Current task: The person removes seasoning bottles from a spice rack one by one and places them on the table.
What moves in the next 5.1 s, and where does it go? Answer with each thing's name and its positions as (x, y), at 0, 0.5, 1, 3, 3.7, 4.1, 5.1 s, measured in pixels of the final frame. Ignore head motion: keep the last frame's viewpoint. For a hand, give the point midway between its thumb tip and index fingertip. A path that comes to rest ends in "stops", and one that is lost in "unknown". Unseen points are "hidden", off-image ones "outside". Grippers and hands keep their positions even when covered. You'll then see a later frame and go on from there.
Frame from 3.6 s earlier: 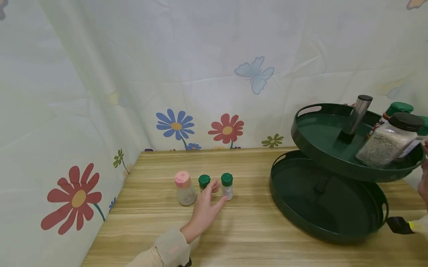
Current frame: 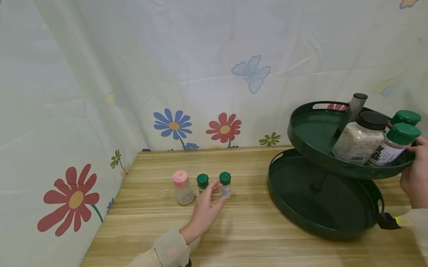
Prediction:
left hand: (226, 186) (229, 186) (230, 186) (236, 185) (252, 175) (264, 173) (285, 155)

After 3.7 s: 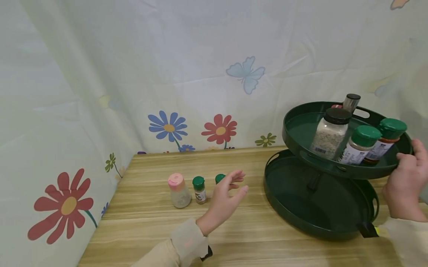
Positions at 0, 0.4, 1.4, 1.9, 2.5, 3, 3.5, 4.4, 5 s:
left hand: (248, 177) (259, 175) (280, 157) (287, 148) (299, 138) (308, 132) (317, 128) (330, 137) (329, 140)

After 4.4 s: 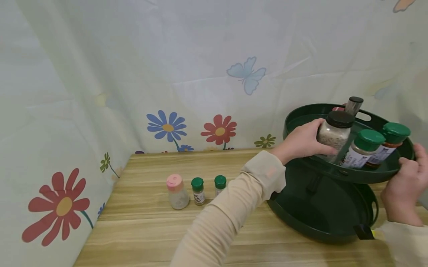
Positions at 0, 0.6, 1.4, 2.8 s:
clear seasoning jar with black lid: (334, 136) (333, 137) (332, 133) (321, 123)
left hand: (332, 140) (331, 143) (332, 136) (322, 127)

